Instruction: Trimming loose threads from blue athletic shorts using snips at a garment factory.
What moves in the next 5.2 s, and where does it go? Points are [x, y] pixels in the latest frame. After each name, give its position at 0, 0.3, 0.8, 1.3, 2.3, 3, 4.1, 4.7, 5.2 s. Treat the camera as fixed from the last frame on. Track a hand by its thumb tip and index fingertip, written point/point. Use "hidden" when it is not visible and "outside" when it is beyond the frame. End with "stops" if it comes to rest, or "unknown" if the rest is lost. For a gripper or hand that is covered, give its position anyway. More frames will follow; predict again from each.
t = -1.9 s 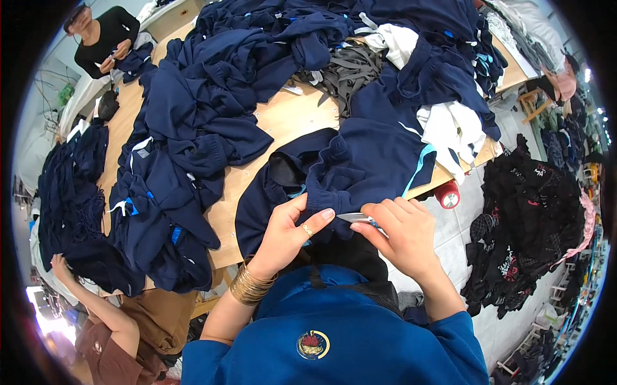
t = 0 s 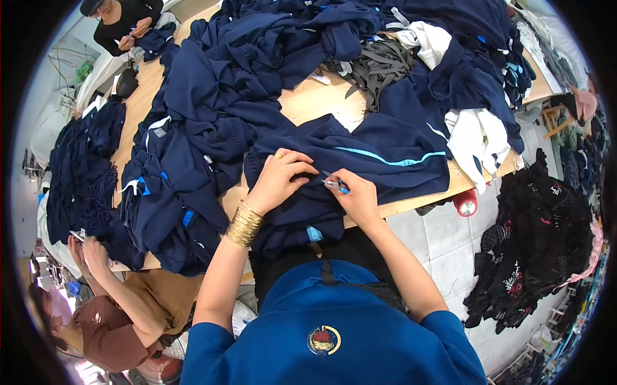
navy shorts with light blue stripe: [347, 168] [347, 167] [341, 166] [345, 167] [354, 170] [348, 175] [352, 185] [350, 182] [343, 194]
blue-handled thread snips: [336, 185] [339, 183] [342, 182] [336, 185] [397, 193] [378, 201] [369, 186] [479, 148] [483, 160]
left hand: [305, 179]/[312, 172] [311, 179]/[312, 176] [308, 177]/[307, 175] [313, 179]/[312, 178] [328, 210]/[325, 182] [336, 219]/[341, 188] [297, 138]/[294, 136] [179, 151]/[184, 159] [202, 177]/[208, 181]
right hand: [331, 185]/[334, 178] [333, 183]/[336, 177] [334, 187]/[347, 180] [331, 190]/[347, 186] [368, 191]/[372, 177] [349, 210]/[354, 201] [357, 196]/[369, 188] [459, 148]/[459, 150] [463, 156]/[463, 158]

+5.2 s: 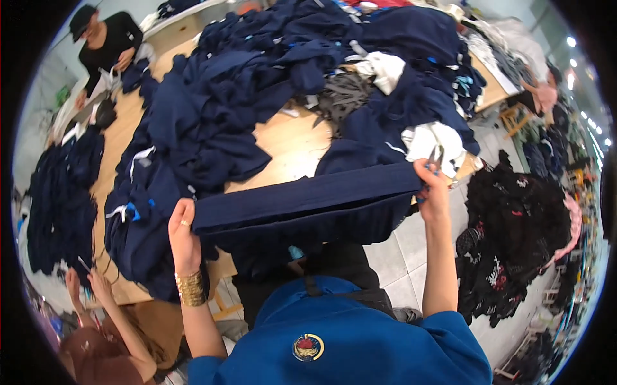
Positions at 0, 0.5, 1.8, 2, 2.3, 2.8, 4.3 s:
blue-handled thread snips: [435, 162] [419, 166] [371, 226] [343, 236] [356, 230] [348, 227] [345, 240]
left hand: [189, 204]/[194, 207] [213, 212]/[215, 217] [310, 213]/[309, 223] [316, 217]/[313, 226] [315, 217]/[308, 230] [316, 221]/[314, 234] [317, 233]/[316, 235]
right hand: [416, 161]/[417, 163] [400, 166]/[399, 170] [340, 230]/[339, 218] [332, 232]/[329, 219] [336, 227]/[336, 218] [342, 239]/[346, 218] [344, 246]/[347, 232]

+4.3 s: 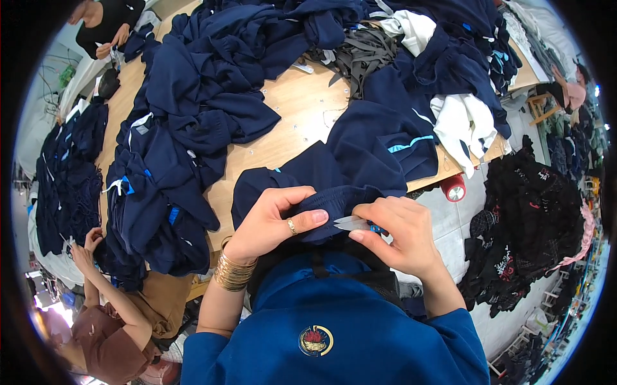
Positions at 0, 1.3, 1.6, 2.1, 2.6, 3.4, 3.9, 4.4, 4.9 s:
blue-handled thread snips: [359, 224] [352, 217] [352, 216] [354, 215] [362, 203] [389, 198] [418, 184] [365, 212] [344, 234]
left hand: [326, 215]/[325, 214] [317, 213]/[320, 215] [317, 213]/[320, 218] [317, 216]/[319, 222] [314, 218]/[319, 222] [301, 236]/[294, 225] [292, 228]/[293, 215] [309, 241]/[308, 228] [311, 240]/[316, 224]
right hand: [356, 232]/[362, 216] [347, 228]/[356, 207] [349, 225]/[359, 207] [348, 222]/[356, 204] [349, 217]/[353, 197] [371, 225]/[371, 217] [402, 204]/[397, 198] [357, 225]/[365, 199] [342, 243]/[353, 226]

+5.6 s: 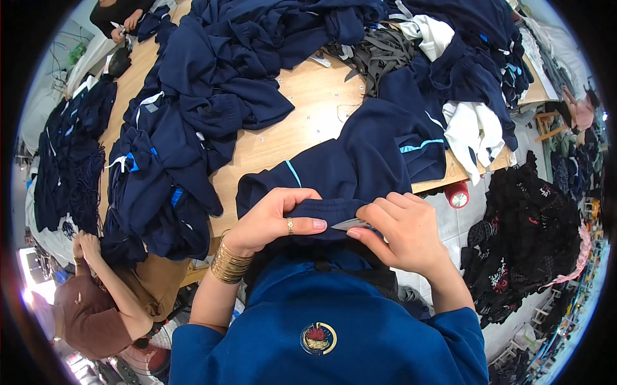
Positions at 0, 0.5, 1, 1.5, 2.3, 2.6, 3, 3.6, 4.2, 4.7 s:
navy shorts with light blue stripe: [342, 176] [343, 174] [344, 174] [346, 175] [347, 170] [343, 168] [361, 184] [348, 172] [396, 170] [368, 165]
blue-handled thread snips: [356, 225] [359, 222] [359, 224] [355, 229] [377, 226] [411, 189] [476, 154] [449, 151] [518, 108] [524, 140]
left hand: [325, 227]/[328, 217] [326, 216]/[319, 208] [328, 225]/[315, 214] [325, 230]/[315, 214] [322, 221]/[326, 207] [319, 212]/[324, 203] [291, 214]/[294, 200] [234, 174]/[233, 172] [325, 205]/[336, 184] [223, 157]/[241, 145]
right hand: [353, 232]/[368, 221] [357, 231]/[370, 217] [358, 233]/[371, 217] [353, 239]/[365, 221] [343, 232]/[346, 204] [374, 189]/[376, 187] [437, 165]/[445, 165] [421, 147]/[418, 156] [474, 113]/[482, 130] [514, 134]/[515, 151]

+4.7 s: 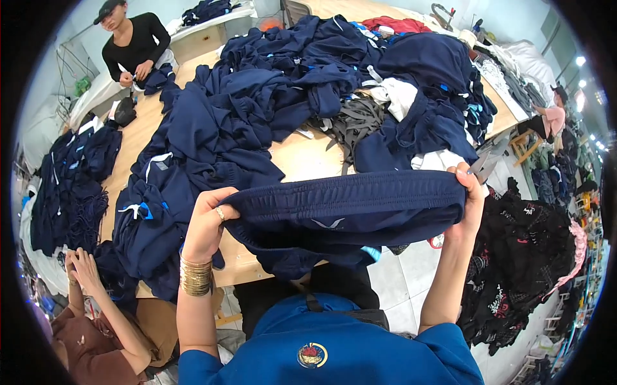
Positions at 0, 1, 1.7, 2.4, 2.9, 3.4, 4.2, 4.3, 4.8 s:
navy shorts with light blue stripe: [342, 217] [314, 218] [309, 220] [310, 222] [310, 224] [310, 222] [311, 220] [311, 222] [316, 221]
blue-handled thread snips: [469, 172] [362, 232] [352, 234] [357, 238] [368, 236] [370, 232] [352, 247] [362, 243] [385, 236]
left hand: [234, 215]/[248, 206] [300, 236]/[302, 227] [327, 253]/[323, 241] [326, 256]/[325, 243] [327, 256]/[326, 242] [328, 253]/[328, 243] [332, 254]/[331, 243] [331, 254]/[330, 244] [325, 257]/[322, 245]
right hand: [459, 171]/[464, 184] [343, 245]/[347, 235] [330, 232]/[336, 227] [331, 241]/[334, 232] [343, 232]/[346, 226] [345, 232]/[349, 225] [344, 241]/[341, 236] [349, 235]/[348, 231] [371, 231]/[371, 222]

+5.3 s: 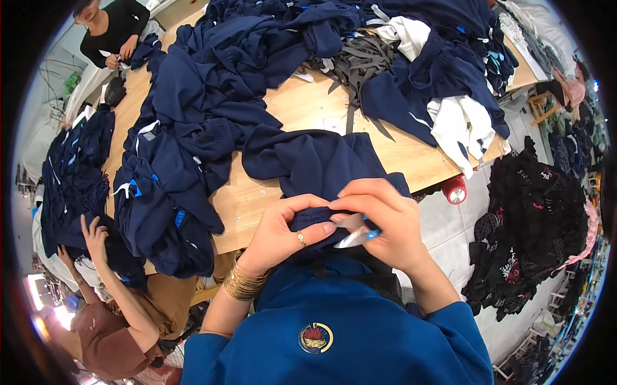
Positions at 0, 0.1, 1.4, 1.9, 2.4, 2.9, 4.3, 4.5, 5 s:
navy shorts with light blue stripe: [323, 178] [322, 178] [369, 182] [355, 180] [318, 186] [319, 178] stops
blue-handled thread snips: [359, 231] [350, 223] [309, 209] [338, 215] [390, 212] [361, 203] [351, 212] [368, 194] [378, 209]
left hand: [331, 227]/[332, 211] [334, 228]/[334, 210] [291, 200]/[295, 187] [310, 220]/[315, 200] [316, 225]/[325, 210] [310, 218]/[324, 201] [318, 226]/[326, 210] [320, 227]/[329, 208] [327, 225]/[331, 193]
right hand: [356, 217]/[344, 201] [356, 213]/[344, 200] [321, 201]/[327, 198] [341, 202]/[343, 194] [360, 205]/[367, 194] [353, 216]/[367, 197] [347, 221]/[358, 204] [352, 210]/[364, 191] [359, 209]/[364, 197]

